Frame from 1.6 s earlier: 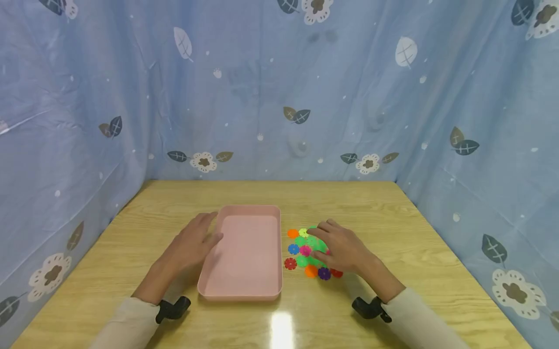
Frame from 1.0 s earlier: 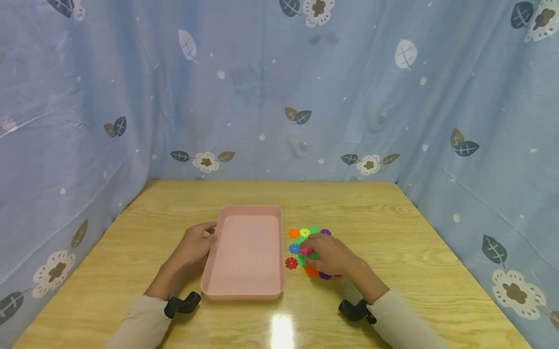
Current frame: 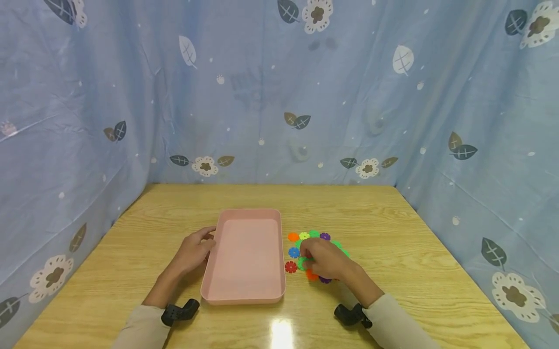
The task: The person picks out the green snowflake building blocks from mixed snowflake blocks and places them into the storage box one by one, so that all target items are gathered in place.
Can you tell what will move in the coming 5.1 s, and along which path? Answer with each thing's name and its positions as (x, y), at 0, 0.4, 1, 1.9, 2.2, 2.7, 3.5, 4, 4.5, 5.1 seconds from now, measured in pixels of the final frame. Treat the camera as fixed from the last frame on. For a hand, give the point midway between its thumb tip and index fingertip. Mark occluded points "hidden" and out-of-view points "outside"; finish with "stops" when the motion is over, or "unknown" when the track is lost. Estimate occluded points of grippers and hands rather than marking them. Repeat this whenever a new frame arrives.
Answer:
green snowflake block: (301, 264) (302, 262) (287, 252) (250, 259) (242, 260) (232, 266) (219, 277) stops
right hand: (305, 263) (305, 259) (289, 251) (251, 256) (242, 258) (233, 265) (225, 276) (224, 278) (223, 273) (240, 248)

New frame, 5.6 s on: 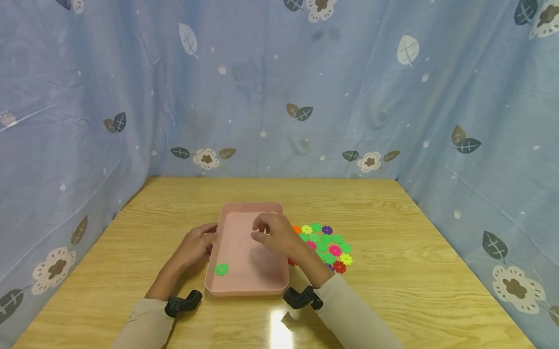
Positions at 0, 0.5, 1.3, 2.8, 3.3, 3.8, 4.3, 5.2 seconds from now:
green snowflake block: (304, 238) (304, 238) (304, 238) (302, 235) (303, 236) (296, 226) (278, 225) (246, 247)
right hand: (254, 235) (269, 232) (299, 230) (304, 238) (304, 236) (299, 225) (280, 226) (250, 246)

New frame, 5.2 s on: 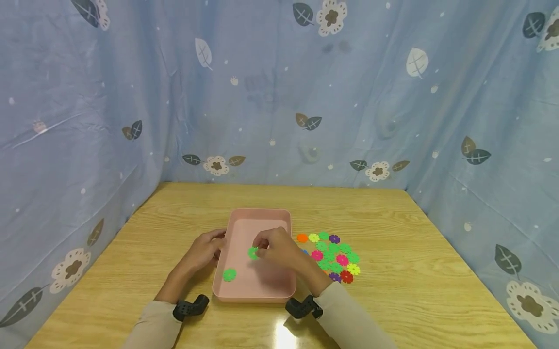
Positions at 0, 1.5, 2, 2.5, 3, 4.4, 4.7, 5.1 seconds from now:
green snowflake block: (253, 253) (244, 274) stops
right hand: (257, 253) (247, 272) (246, 274) (244, 268) (258, 256) (320, 240) (321, 246) (322, 249)

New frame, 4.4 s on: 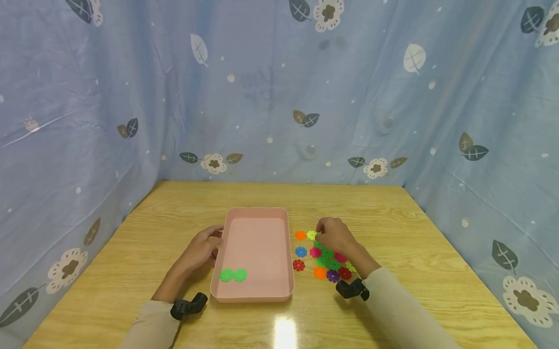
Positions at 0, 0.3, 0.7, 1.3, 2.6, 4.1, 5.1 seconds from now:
green snowflake block: (319, 244) (319, 244) (319, 243) (317, 241) (295, 232) (260, 261) (253, 273)
right hand: (318, 237) (319, 243) (320, 246) (321, 242) (298, 231) (262, 259) (256, 272)

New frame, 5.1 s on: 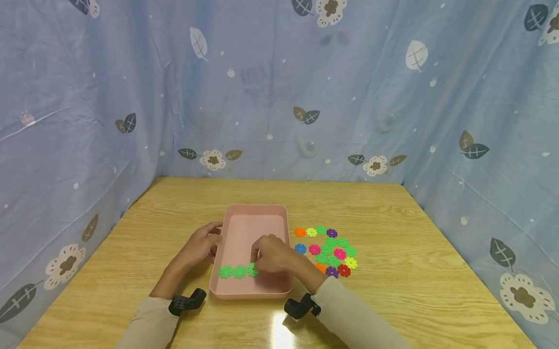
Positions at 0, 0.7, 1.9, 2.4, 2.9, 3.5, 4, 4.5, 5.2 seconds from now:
right hand: (256, 269) (256, 270) (256, 255) (280, 231) (311, 223) (324, 227) (322, 229) (321, 232) (319, 224)

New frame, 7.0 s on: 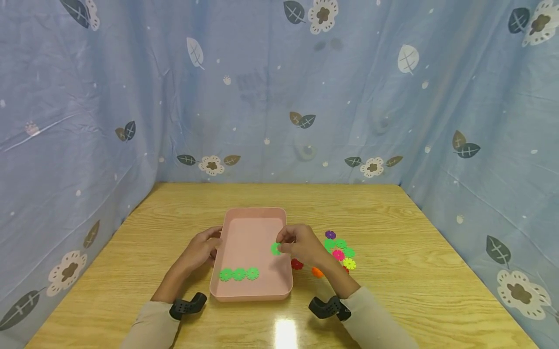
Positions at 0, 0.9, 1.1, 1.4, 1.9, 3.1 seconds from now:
green snowflake block: (276, 249) (265, 266) (265, 269) stops
right hand: (279, 248) (267, 264) stops

